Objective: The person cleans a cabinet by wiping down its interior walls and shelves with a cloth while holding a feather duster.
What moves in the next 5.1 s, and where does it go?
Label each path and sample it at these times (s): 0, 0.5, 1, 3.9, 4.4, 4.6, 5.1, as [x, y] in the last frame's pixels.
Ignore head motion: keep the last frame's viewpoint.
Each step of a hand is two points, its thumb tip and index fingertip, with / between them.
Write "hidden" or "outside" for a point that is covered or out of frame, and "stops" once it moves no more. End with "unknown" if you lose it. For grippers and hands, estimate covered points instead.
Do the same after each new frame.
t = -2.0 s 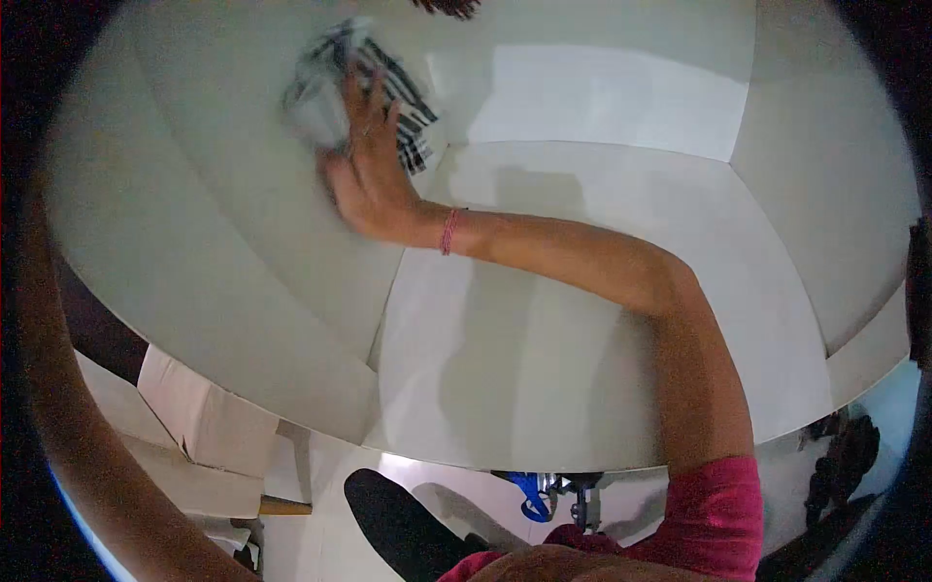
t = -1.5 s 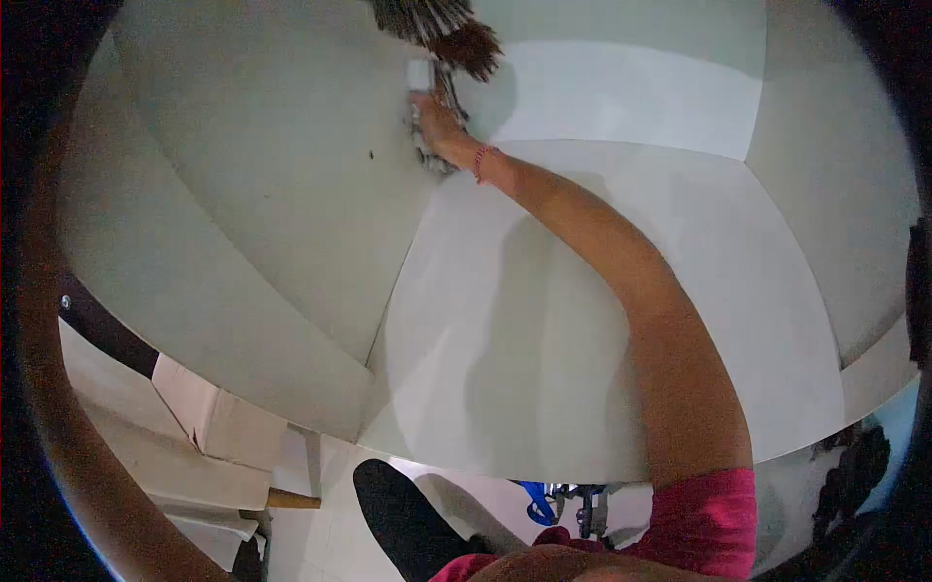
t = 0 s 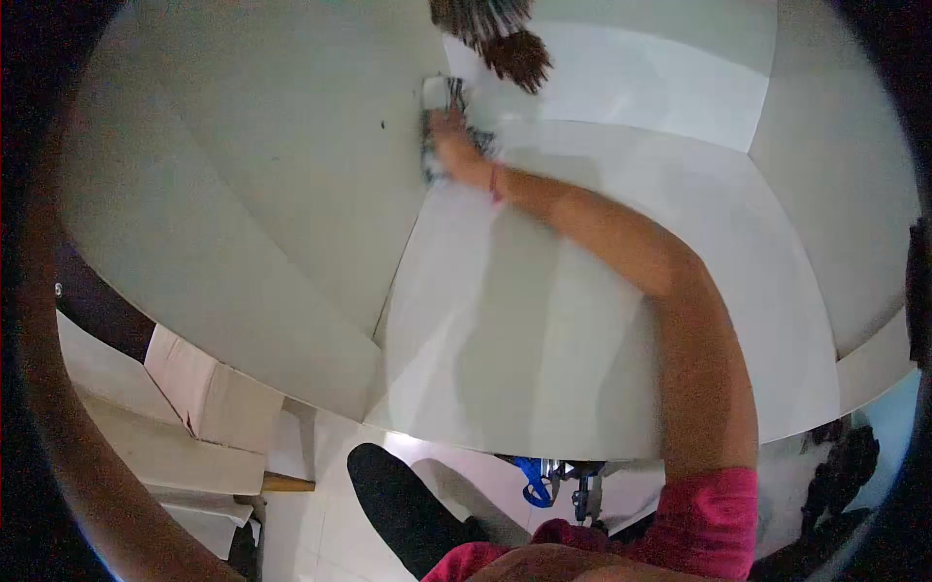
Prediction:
black and white checked cloth: [450, 124] [446, 144] [446, 142] hidden hidden hidden [480, 290]
brown and grey feather duster: [491, 23] [509, 19] [506, 21] hidden hidden hidden [410, 97]
left hand: [373, 1]/outside outside outside unknown
right hand: [427, 134]/[429, 111] [411, 165]/[411, 149] [411, 150]/[420, 135] unknown

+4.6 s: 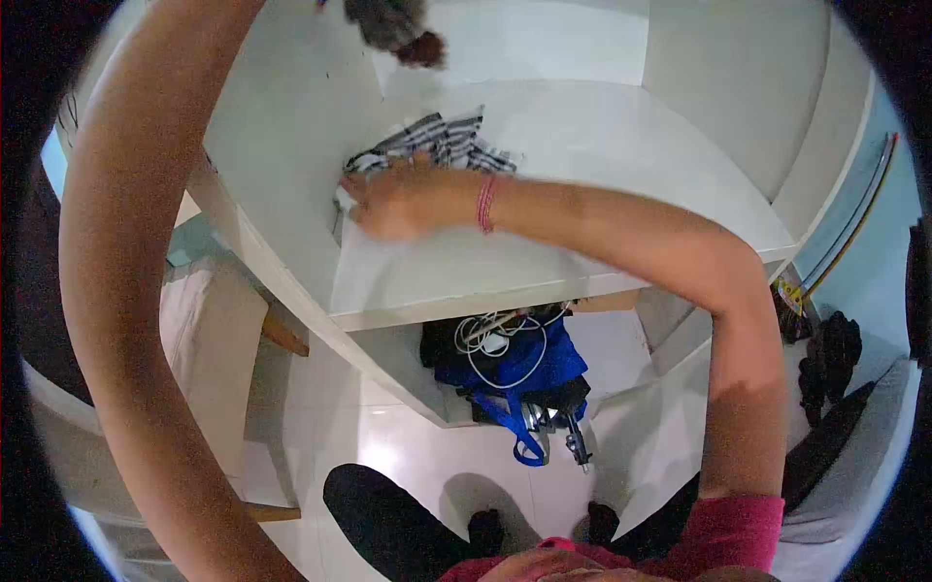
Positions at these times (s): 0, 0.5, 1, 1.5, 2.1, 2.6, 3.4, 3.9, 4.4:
black and white checked cloth: hidden [423, 182] [431, 147] [428, 98] [443, 88] [495, 86] [578, 81] [565, 93] [640, 94]
brown and grey feather duster: hidden [357, 37] outside outside [410, 8] outside [453, 53] [503, 1] [483, 4]

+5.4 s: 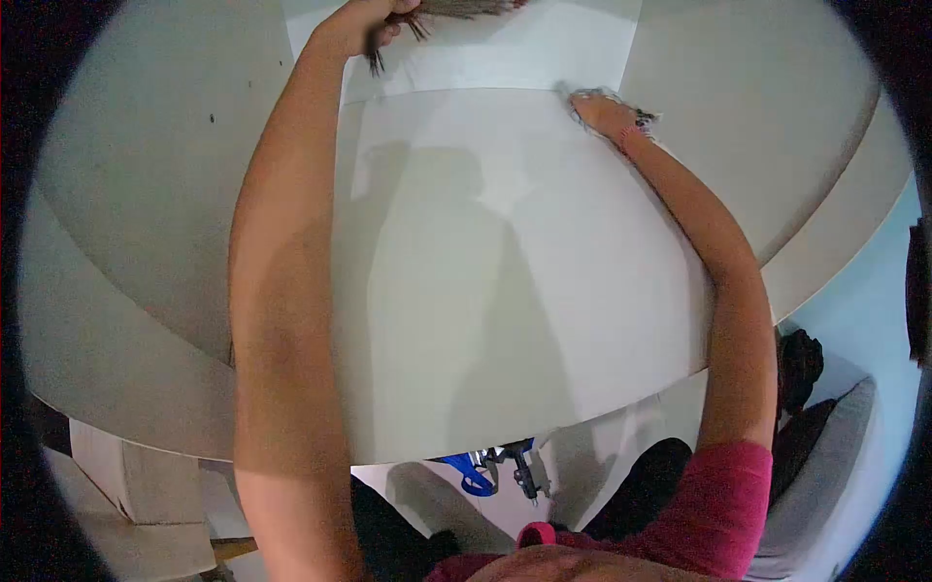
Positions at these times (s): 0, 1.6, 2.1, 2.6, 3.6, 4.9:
black and white checked cloth: [609, 112] hidden hidden [451, 173] [642, 133] [622, 150]
brown and grey feather duster: [449, 7] hidden hidden [451, 25] [459, 64] [394, 12]

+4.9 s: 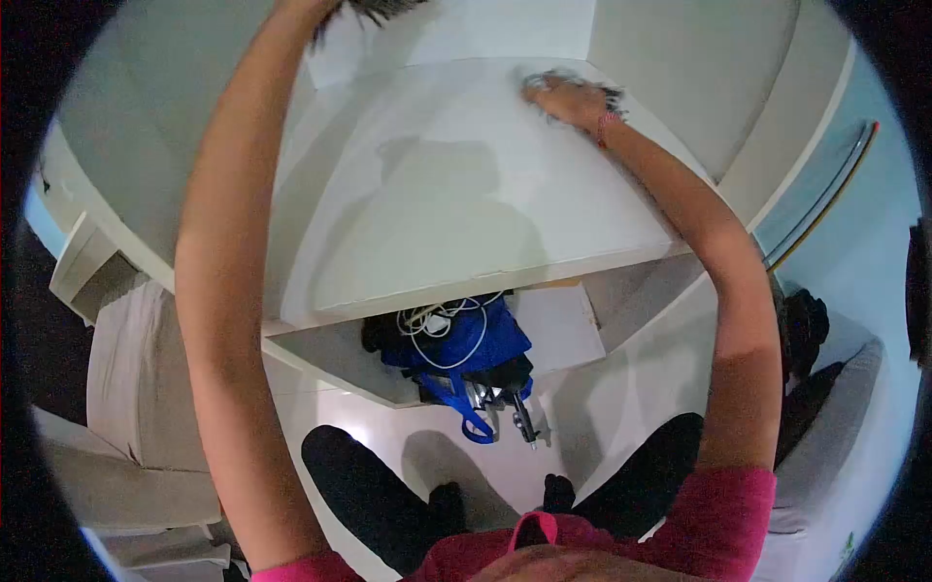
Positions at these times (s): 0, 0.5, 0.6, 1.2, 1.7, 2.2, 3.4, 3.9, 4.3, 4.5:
black and white checked cloth: [572, 95] [502, 99] [486, 101] [379, 123] [381, 103] [406, 106] hidden hidden hidden [517, 171]
brown and grey feather duster: [376, 9] [343, 26] [336, 31] [279, 71] [297, 88] [315, 102] hidden hidden hidden [463, 98]

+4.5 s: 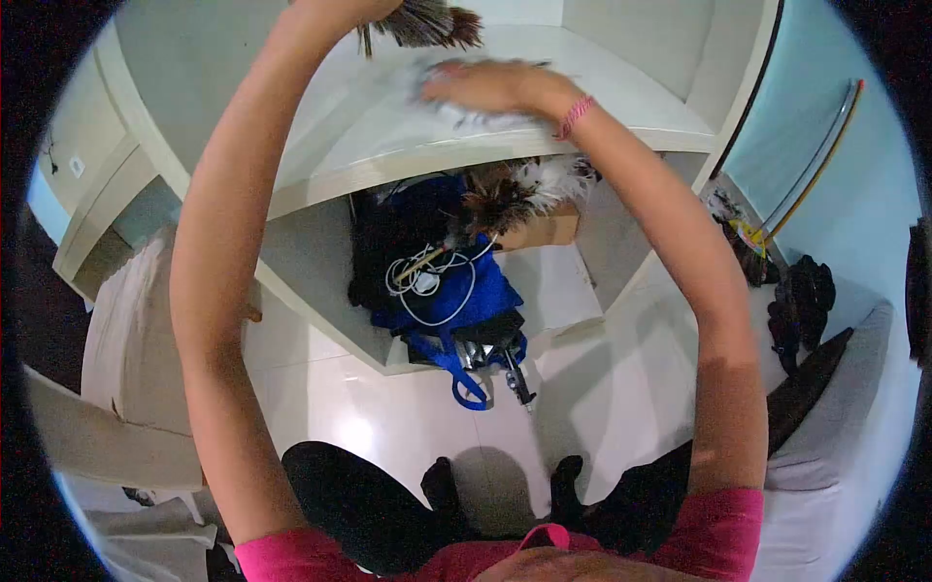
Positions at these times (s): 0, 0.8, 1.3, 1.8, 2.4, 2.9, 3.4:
black and white checked cloth: [481, 90] [616, 77] [674, 137] [721, 133] [770, 104] [763, 87] outside
brown and grey feather duster: [422, 22] [514, 23] [559, 47] [614, 68] [630, 67] [643, 58] outside
left hand: outside outside [507, 16]/[485, 7] [570, 31]/[551, 19] [588, 35]/[571, 22] [606, 49]/[590, 45] outside
right hand: [420, 92]/[437, 77] [563, 57]/[577, 63] [612, 102]/[633, 92] [695, 148]/[722, 126] [715, 53]/[729, 23] [717, 29]/outside outside

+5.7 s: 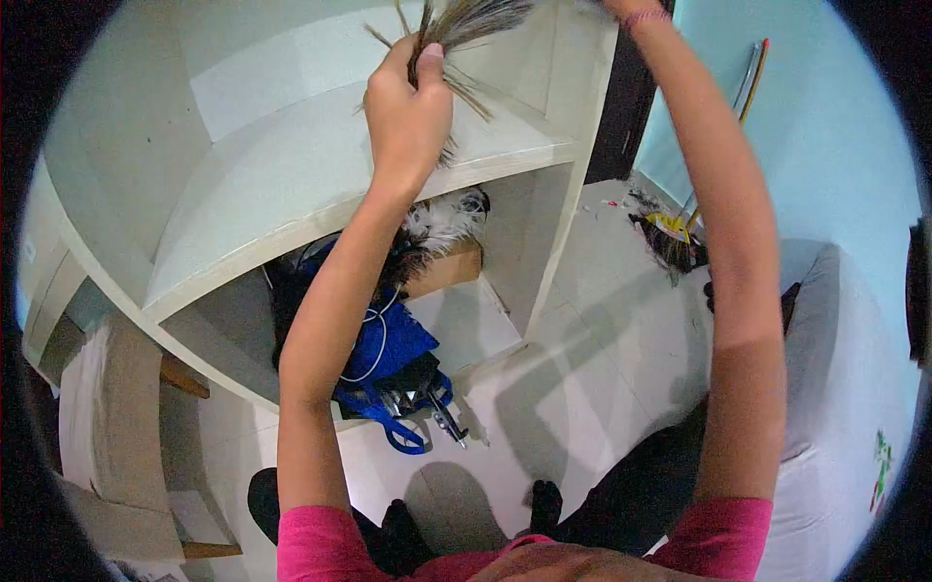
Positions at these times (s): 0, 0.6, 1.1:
black and white checked cloth: hidden [587, 20] [582, 55]
brown and grey feather duster: [463, 23] [477, 25] [442, 55]
left hand: [435, 52]/[435, 43] [441, 59]/[441, 50] [430, 59]/[421, 59]
right hand: outside outside [570, 5]/outside

